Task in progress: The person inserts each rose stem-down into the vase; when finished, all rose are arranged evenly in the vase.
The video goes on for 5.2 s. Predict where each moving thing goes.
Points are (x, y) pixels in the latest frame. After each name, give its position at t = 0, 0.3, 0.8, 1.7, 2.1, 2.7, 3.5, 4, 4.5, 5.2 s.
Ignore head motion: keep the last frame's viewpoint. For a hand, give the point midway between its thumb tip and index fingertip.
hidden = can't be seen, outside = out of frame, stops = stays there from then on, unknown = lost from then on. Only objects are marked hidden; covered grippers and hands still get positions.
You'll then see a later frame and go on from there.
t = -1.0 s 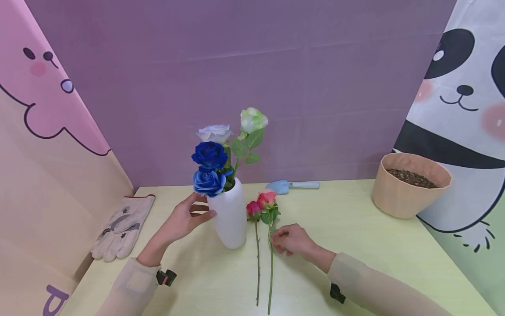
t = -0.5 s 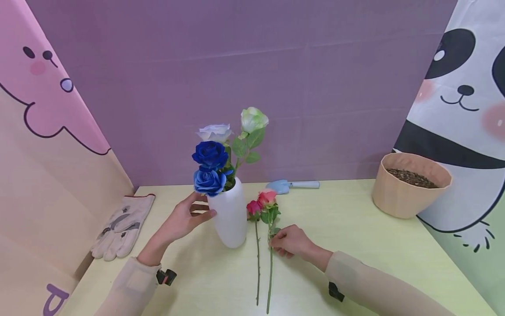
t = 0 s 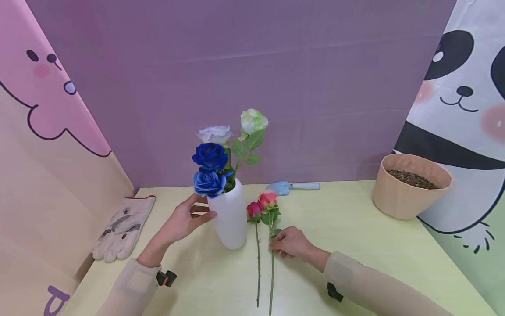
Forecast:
coral pink rose with leaves: (271, 231) (271, 230) (268, 227) (272, 211) (277, 198) (287, 179) (302, 156) (303, 145) (299, 143) (273, 145)
right hand: (280, 243) (280, 241) (280, 232) (281, 216) (284, 205) (291, 187) (302, 161) (302, 152) (298, 149) (269, 162)

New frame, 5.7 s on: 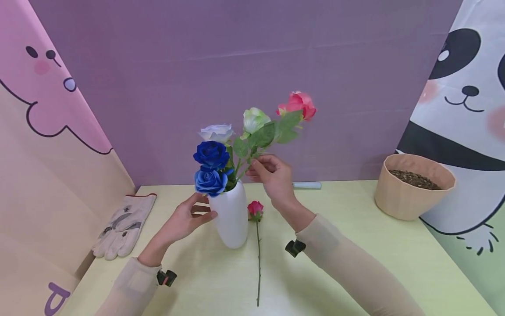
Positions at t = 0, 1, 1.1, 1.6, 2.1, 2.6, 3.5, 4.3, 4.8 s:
coral pink rose with leaves: (263, 147) (250, 148) (249, 148) (241, 149) (246, 150) stops
right hand: (262, 162) (249, 168) (249, 167) (245, 170) (247, 173) (258, 182) (267, 214) (268, 232) (267, 236)

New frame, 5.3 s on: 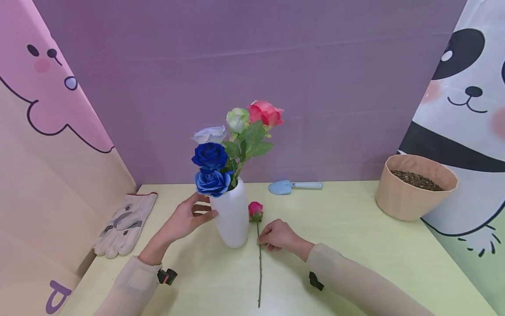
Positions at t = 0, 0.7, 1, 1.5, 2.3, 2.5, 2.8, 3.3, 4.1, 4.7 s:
magenta rose with bare stem: (259, 240) (262, 231) (265, 223) (273, 202) (294, 174) (299, 166) (301, 158) (301, 152) (279, 157) (262, 162)
right hand: (268, 238) (271, 230) (273, 222) (281, 205) (300, 176) (304, 168) (306, 158) (303, 155) (279, 162) (264, 168)

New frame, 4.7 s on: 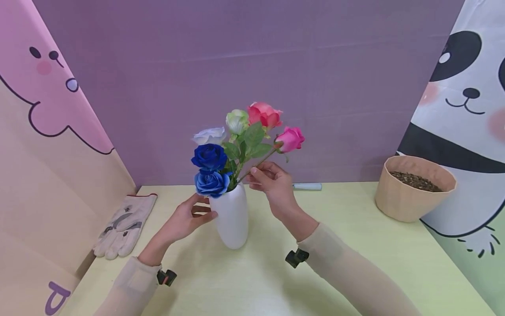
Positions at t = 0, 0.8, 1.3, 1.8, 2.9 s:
magenta rose with bare stem: (261, 162) (251, 167) (243, 170) (240, 173) (239, 179)
right hand: (263, 169) (254, 174) (249, 179) (248, 180) (250, 183)

